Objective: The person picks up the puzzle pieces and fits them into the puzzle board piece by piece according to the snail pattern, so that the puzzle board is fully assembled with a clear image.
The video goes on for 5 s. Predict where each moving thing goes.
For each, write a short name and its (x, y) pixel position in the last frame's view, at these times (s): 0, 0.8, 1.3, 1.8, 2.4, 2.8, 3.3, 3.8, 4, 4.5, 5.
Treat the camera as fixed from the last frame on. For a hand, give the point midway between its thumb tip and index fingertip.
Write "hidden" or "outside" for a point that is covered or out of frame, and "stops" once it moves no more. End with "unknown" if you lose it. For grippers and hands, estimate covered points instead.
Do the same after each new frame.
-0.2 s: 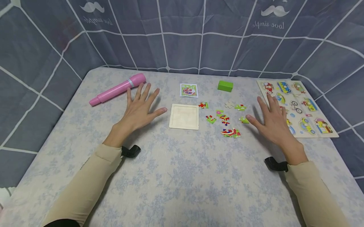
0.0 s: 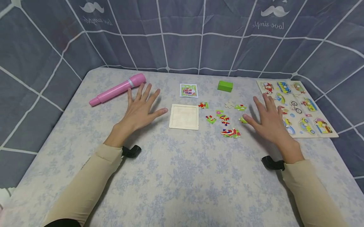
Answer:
red and green edge puzzle piece: (204, 105) (204, 105) (204, 105) (203, 106) (204, 105) (206, 105) (207, 102) (197, 104) (191, 108) (178, 117) (177, 116)
left hand: (160, 99) (175, 109) (177, 116) unknown
right hand: (248, 107) (224, 102) (206, 102) (202, 106) (202, 105) (203, 105) (204, 99) (198, 100) (191, 105) (178, 115) (177, 116)

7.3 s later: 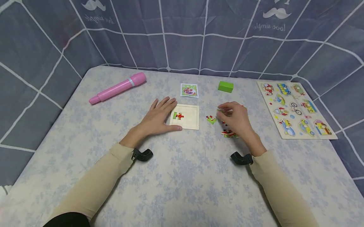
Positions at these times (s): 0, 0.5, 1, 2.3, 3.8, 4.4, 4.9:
green corner puzzle piece with pink flower: hidden (221, 113) (217, 110) (179, 109) stops
right hand: (215, 112) (219, 114) (217, 108) (178, 107) (176, 112) (207, 111) (210, 119)

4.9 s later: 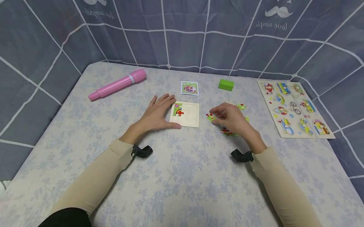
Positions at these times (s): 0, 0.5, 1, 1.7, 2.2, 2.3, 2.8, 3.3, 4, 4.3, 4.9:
green corner puzzle piece with red tabs: (211, 117) (211, 116) (205, 116) (181, 118) (177, 119) stops
red multicolored snail shell puzzle piece: (225, 119) (225, 119) (225, 119) (225, 119) (225, 119) (225, 119) (225, 119) (225, 119) (225, 119) (226, 118) (220, 114)
right hand: (210, 118) (210, 117) (205, 112) (182, 115) (176, 116) (176, 116) (177, 115) (204, 110) (225, 115) (224, 118) (219, 111)

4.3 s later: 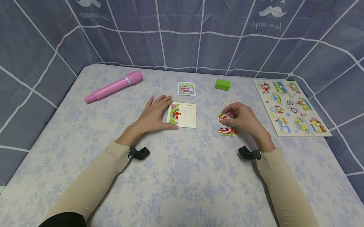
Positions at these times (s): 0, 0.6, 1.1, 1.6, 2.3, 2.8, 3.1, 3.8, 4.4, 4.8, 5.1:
red multicolored snail shell puzzle piece: (222, 118) (217, 114) (195, 111) (181, 114) stops
right hand: (221, 118) (215, 111) (193, 107) (180, 109) (179, 110) (185, 106) (197, 105) (225, 122) (225, 132) (223, 130) (221, 128)

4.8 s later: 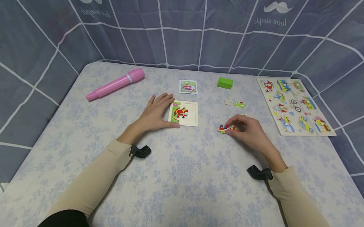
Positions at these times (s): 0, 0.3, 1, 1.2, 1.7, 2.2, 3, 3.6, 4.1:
red, white and blue striped puzzle piece: (223, 129) (221, 130) (192, 120) (184, 118) stops
right hand: (225, 129) (223, 127) (194, 117) (186, 116) (181, 116) (180, 118) (204, 121) (229, 126) (231, 132)

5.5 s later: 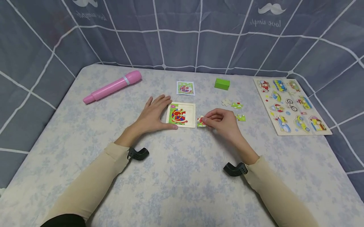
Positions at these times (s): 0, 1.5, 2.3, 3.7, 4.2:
red, white and green corner puzzle piece: (201, 122) (189, 121) stops
light green puzzle piece with red tip: (237, 105) hidden (238, 105) (216, 105) (216, 106)
right hand: (203, 119) (228, 97) (237, 105) (215, 102) (216, 100)

